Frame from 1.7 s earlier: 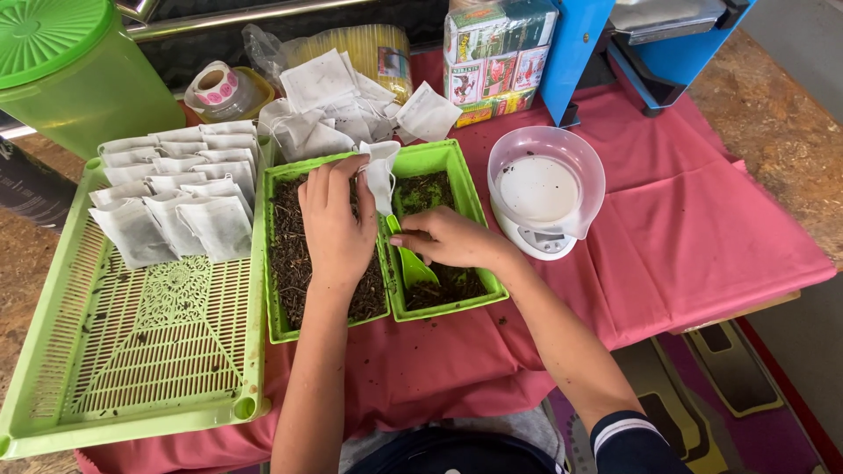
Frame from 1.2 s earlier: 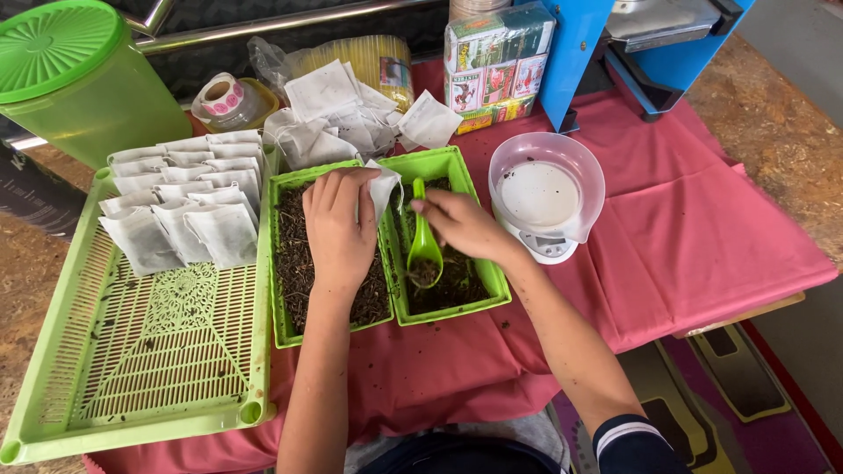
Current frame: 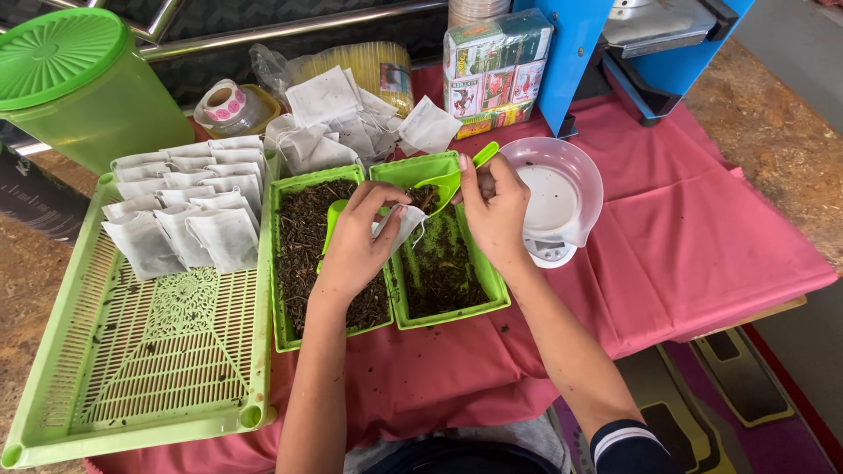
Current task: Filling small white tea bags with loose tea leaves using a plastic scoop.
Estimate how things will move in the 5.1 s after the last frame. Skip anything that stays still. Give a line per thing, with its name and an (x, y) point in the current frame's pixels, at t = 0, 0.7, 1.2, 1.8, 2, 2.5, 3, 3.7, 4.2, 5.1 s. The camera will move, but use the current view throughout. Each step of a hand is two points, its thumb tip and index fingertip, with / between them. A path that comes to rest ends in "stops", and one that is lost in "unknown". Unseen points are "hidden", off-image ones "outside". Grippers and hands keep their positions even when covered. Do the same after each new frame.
small white tea bag: (400, 226) (395, 223) (391, 220) (390, 218) (389, 217) (385, 212) (383, 212) (399, 221) (406, 229) (398, 231)
green plastic scoop: (450, 182) (428, 178) (440, 165) (438, 201) (423, 220) (428, 264) (421, 265) (443, 242) (467, 192) (429, 188)
left hand: (398, 211)/(409, 200) (407, 219)/(386, 166) (401, 214)/(390, 180) (398, 212)/(387, 179) (397, 210)/(388, 178) (393, 205)/(381, 176) (391, 204)/(379, 175) (408, 228)/(401, 181) (416, 246)/(415, 191) (409, 227)/(393, 170)
right hand: (468, 162)/(466, 180) (446, 174)/(436, 166) (461, 171)/(458, 156) (444, 203)/(439, 196) (429, 222)/(426, 219) (413, 243)/(428, 247) (408, 243)/(420, 256) (433, 207)/(434, 221) (478, 158)/(473, 176) (444, 194)/(433, 177)

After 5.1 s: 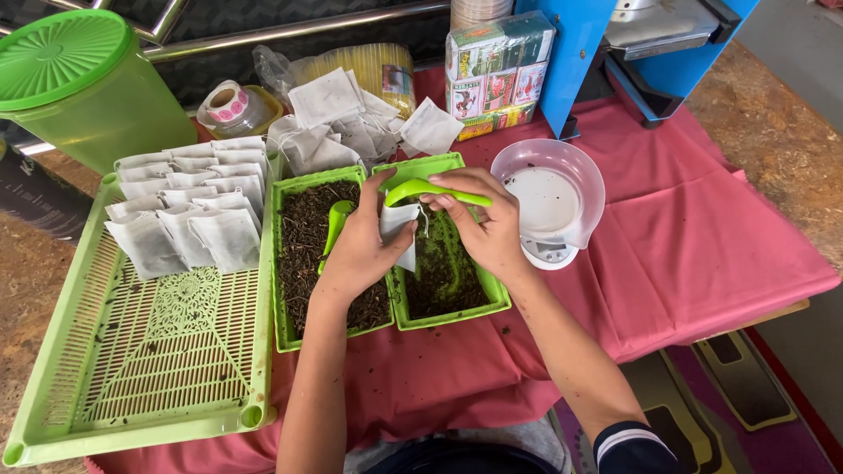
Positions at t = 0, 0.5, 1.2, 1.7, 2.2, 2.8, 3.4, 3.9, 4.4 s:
small white tea bag: (399, 232) (385, 213) (377, 205) (377, 205) (377, 206) (375, 205) (375, 207) (378, 207) (389, 214)
green plastic scoop: (429, 190) (442, 182) (433, 195) (420, 227) (422, 267) (419, 270) (417, 247) (418, 270) (435, 249)
left hand: (409, 228)/(394, 172) (391, 213)/(377, 161) (382, 202)/(359, 153) (380, 199)/(360, 152) (378, 201)/(358, 153) (377, 199)/(359, 153) (378, 202)/(360, 155) (379, 202)/(363, 156) (393, 217)/(379, 165)
right hand: (444, 195)/(434, 178) (444, 186)/(437, 170) (436, 204)/(427, 192) (420, 214)/(415, 209) (410, 244)/(420, 246) (408, 250)/(414, 251) (418, 226)/(423, 234) (410, 247)/(420, 261) (430, 216)/(433, 237)

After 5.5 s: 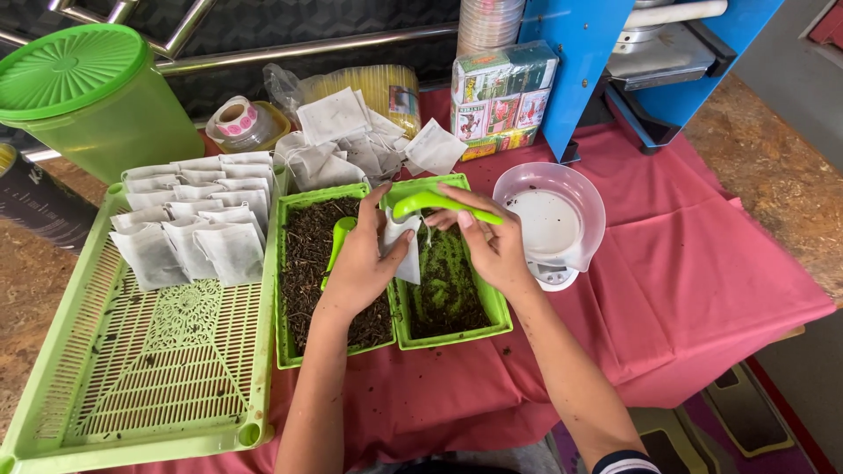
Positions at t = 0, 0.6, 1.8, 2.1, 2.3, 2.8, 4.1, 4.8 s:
small white tea bag: (402, 244) (391, 231) stops
green plastic scoop: (437, 201) (440, 203) (438, 201) (425, 226) (439, 204) (424, 219) (416, 210) (420, 218)
left hand: (407, 235)/(391, 187) (386, 225)/(371, 180) (382, 221)/(370, 178) stops
right hand: (460, 216)/(439, 186) (458, 218)/(441, 203) (445, 213)/(438, 200) (432, 224)/(424, 213) (447, 220)/(433, 204) (434, 225)/(426, 216) (438, 233)/(425, 218) (428, 242)/(420, 222)

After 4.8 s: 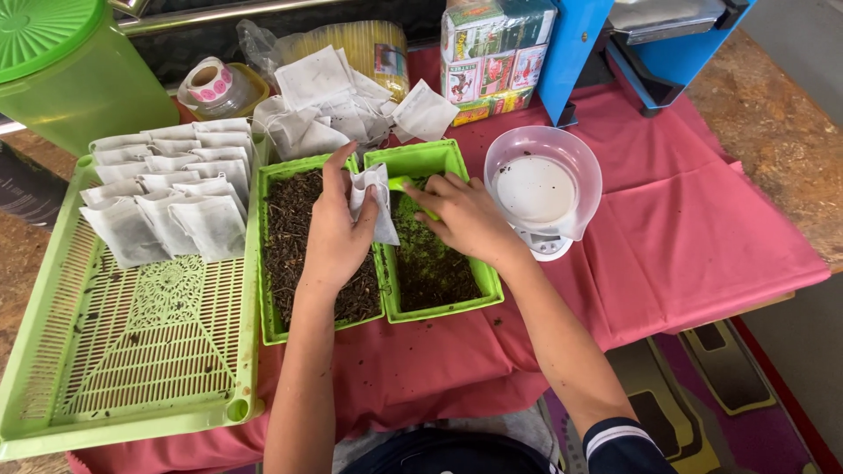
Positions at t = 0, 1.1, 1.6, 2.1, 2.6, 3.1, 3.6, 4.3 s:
green plastic scoop: (408, 190) (408, 190) (414, 236) (419, 199) (410, 184) (414, 177) (409, 188) (415, 188)
right hand: (417, 214)/(408, 194) (408, 199)/(407, 182) (409, 217)/(415, 220) (417, 185)/(415, 179) (418, 186)/(412, 180) (430, 190)/(417, 177) (421, 194)/(406, 182) (425, 204)/(412, 193)

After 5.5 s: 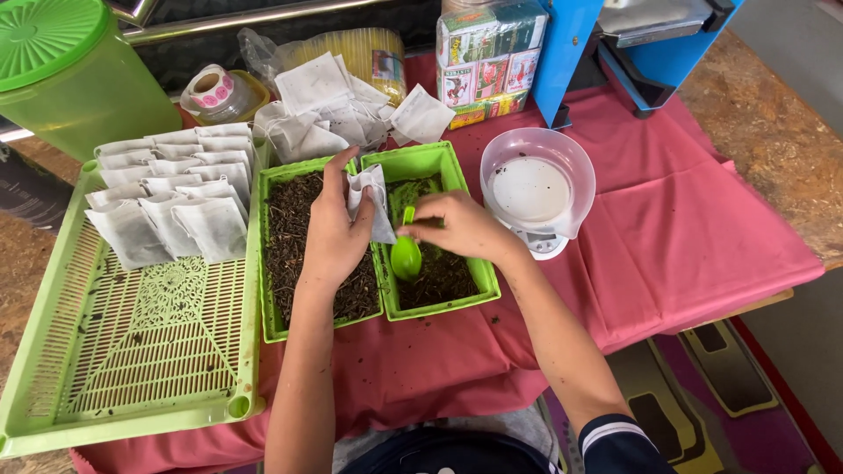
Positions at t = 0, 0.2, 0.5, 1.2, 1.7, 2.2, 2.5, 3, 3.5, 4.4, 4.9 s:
green plastic scoop: (406, 248) (411, 262) (406, 199) (419, 249) (417, 193) (413, 190) (417, 198) (425, 182) (417, 183) (441, 245) (447, 255)
right hand: (403, 229)/(408, 232) (409, 245)/(418, 251) (417, 193)/(409, 182) (420, 225)/(427, 231) (430, 182)/(425, 176) (421, 187)/(411, 180) (426, 187)/(419, 181) (430, 183)/(423, 174) (421, 183)/(414, 175) (418, 233)/(435, 234) (417, 247)/(436, 247)

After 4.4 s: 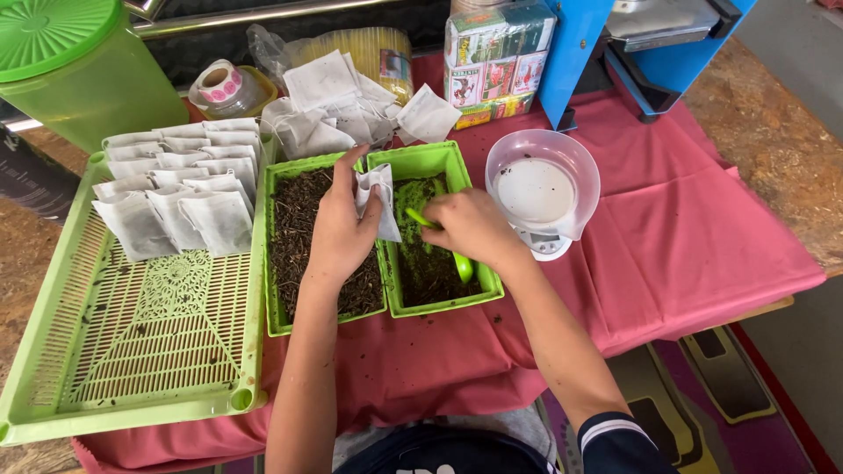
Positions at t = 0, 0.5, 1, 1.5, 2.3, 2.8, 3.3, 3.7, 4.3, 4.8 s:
green plastic scoop: (445, 244) (451, 254) (437, 253) (436, 253) (437, 253) (436, 254) (432, 255) (418, 253) (425, 213) (413, 257)
right hand: (422, 232)/(439, 232) (421, 245)/(439, 246) (411, 237)/(431, 240) (413, 236)/(433, 242) (413, 236)/(433, 242) (414, 235)/(434, 240) (413, 234)/(432, 242) (408, 231)/(418, 242) (420, 192)/(430, 196) (403, 237)/(406, 243)

